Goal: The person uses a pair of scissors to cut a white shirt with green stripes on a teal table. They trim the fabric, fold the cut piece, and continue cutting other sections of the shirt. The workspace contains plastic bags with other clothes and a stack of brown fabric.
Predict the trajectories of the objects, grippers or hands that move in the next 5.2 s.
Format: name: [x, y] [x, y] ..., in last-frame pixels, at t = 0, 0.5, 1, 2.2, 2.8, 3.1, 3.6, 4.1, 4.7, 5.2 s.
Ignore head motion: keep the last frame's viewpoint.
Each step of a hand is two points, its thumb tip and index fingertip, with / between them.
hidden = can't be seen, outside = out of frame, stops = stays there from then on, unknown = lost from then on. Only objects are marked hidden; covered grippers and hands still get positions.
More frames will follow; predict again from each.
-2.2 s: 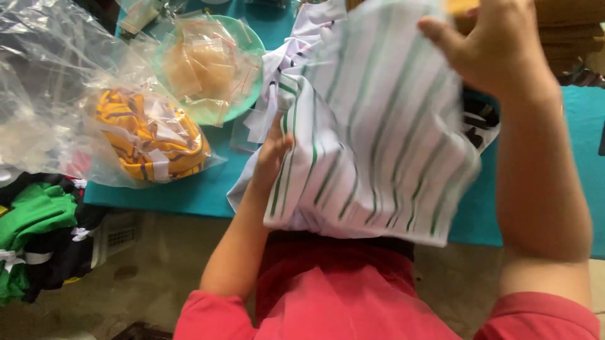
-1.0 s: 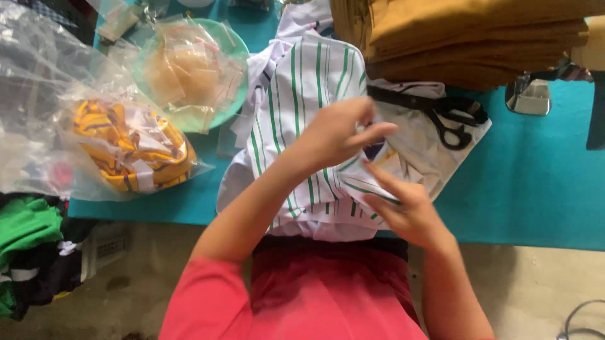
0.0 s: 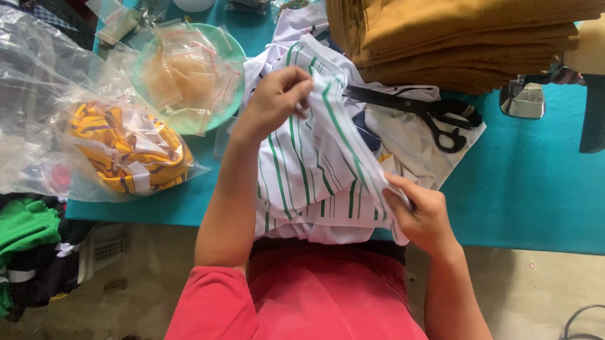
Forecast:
white shirt fabric with green stripes: [321, 151] [339, 151] [343, 152] [353, 167] [363, 138] [363, 138] [363, 138] [363, 138] [354, 145] [352, 159]
large black scissors: [416, 107] [416, 107] [409, 103] [499, 179] [408, 185] [329, 181] [317, 181] [359, 190] [443, 165] [470, 172]
left hand: [308, 86]/[314, 91] [334, 121]/[333, 117] [332, 116]/[331, 116] [370, 111]/[376, 121] [409, 142]/[412, 112] [340, 123]/[348, 117] [314, 126]/[319, 122] [392, 153]/[397, 138] [281, 202]/[265, 195] [264, 204]/[270, 191]
right hand: [391, 193]/[386, 178] [448, 158]/[444, 139] [419, 115]/[423, 98] [492, 203]/[514, 180] [406, 209]/[395, 188] [331, 205]/[324, 188] [352, 230]/[349, 209] [353, 268]/[341, 203] [430, 208]/[462, 187] [431, 224]/[453, 196]

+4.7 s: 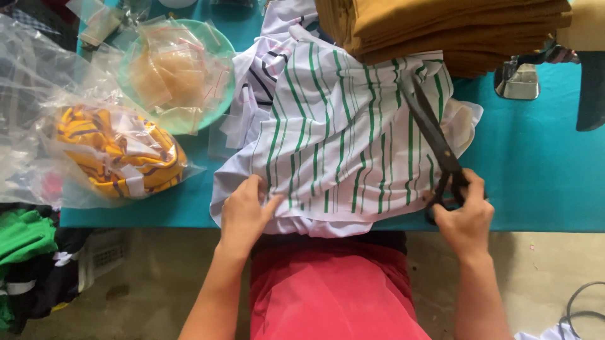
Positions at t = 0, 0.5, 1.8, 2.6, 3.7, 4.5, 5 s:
white shirt fabric with green stripes: [350, 137] [349, 150] [359, 204] [247, 7] [317, 75] [329, 94] [325, 97]
large black scissors: [441, 151] [468, 156] [433, 141] hidden [421, 108] [456, 105] [408, 112]
left hand: [279, 198]/[263, 193] [261, 201]/[267, 188] [325, 224]/[325, 221] outside [310, 155]/[304, 134] [303, 156]/[309, 157] [312, 187]/[321, 169]
right hand: [429, 196]/[460, 172] [430, 212]/[451, 183] [400, 207]/[412, 173] unknown

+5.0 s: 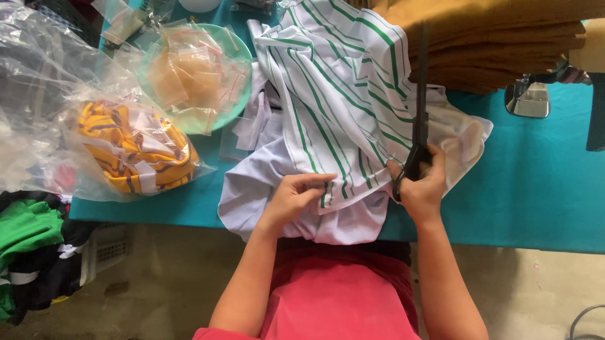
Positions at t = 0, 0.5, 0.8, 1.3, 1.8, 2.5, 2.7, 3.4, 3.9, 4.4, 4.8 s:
white shirt fabric with green stripes: [338, 104] [337, 92] [336, 98] [335, 86] [332, 95] [330, 104] [328, 101] [340, 79] [330, 84] stops
large black scissors: [421, 123] [455, 82] [418, 111] [428, 70] [434, 114] [383, 234] [385, 237] [378, 229] [365, 235] stops
left hand: [322, 192]/[331, 174] [314, 138]/[316, 112] [332, 187]/[341, 171] [322, 144]/[321, 114] [326, 168]/[324, 141] [326, 185]/[332, 166] [324, 190]/[328, 177] [329, 114]/[328, 82] [326, 137]/[321, 102] [314, 149]/[325, 127] [320, 159]/[329, 147]
right hand: [388, 162]/[420, 147] [403, 129]/[441, 109] [385, 152]/[417, 134] [385, 118]/[420, 96] [401, 154]/[435, 133] [394, 291]/[379, 245] [396, 293]/[381, 245] [405, 284]/[377, 239] [393, 287]/[359, 246] [384, 282]/[354, 243] [386, 285]/[357, 244]

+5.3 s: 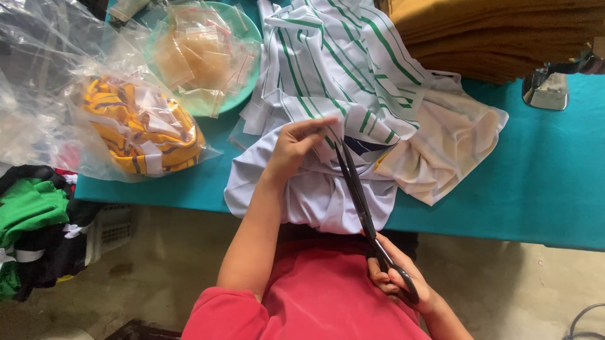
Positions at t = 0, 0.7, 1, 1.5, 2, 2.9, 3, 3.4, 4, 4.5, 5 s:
large black scissors: [366, 222] [363, 221] [358, 219] [352, 211] stops
left hand: [324, 135]/[334, 121] [330, 134]/[325, 97] [332, 145]/[327, 107] [336, 162]/[331, 109] [335, 166]/[332, 114] [330, 159]/[325, 117] [333, 164]/[327, 118] [334, 169]/[325, 115] [323, 150]/[321, 117] [331, 163]/[322, 116] [333, 167]/[323, 115]
right hand: [391, 272]/[362, 231] [392, 271]/[357, 230] [381, 271]/[350, 227] [365, 266]/[344, 221] [355, 264]/[345, 220] [350, 265]/[344, 221] [352, 265]/[342, 221] [353, 262]/[341, 217] [349, 263]/[345, 220] [355, 265]/[341, 218] [351, 263]/[342, 218]

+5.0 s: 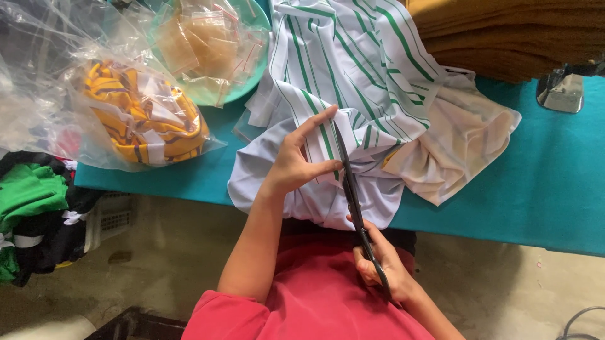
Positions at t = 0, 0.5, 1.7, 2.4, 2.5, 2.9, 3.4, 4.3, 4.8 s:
left hand: [343, 164]/[335, 111] [342, 167]/[335, 111] [342, 168]/[329, 107] [336, 151]/[329, 112] [337, 157]/[328, 109] [342, 168]/[329, 107] [341, 166]/[330, 107] [341, 168]/[327, 103] [332, 146]/[328, 109]

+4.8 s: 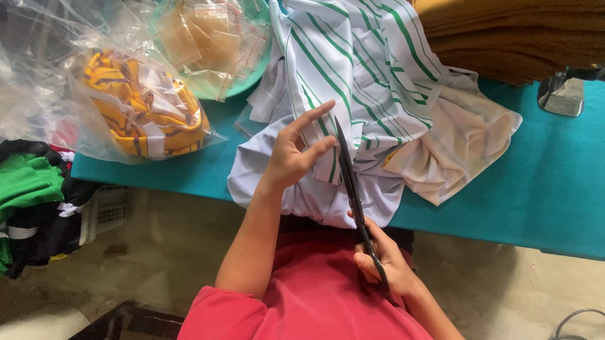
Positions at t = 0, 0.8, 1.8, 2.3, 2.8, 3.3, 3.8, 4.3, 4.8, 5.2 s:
left hand: [335, 143]/[332, 106] [344, 165]/[332, 103] [340, 160]/[330, 101] [338, 156]/[330, 104] [339, 157]/[332, 104] [339, 162]/[330, 103] [331, 143]/[328, 111] [338, 165]/[327, 102] [338, 169]/[328, 102] [330, 143]/[331, 113]

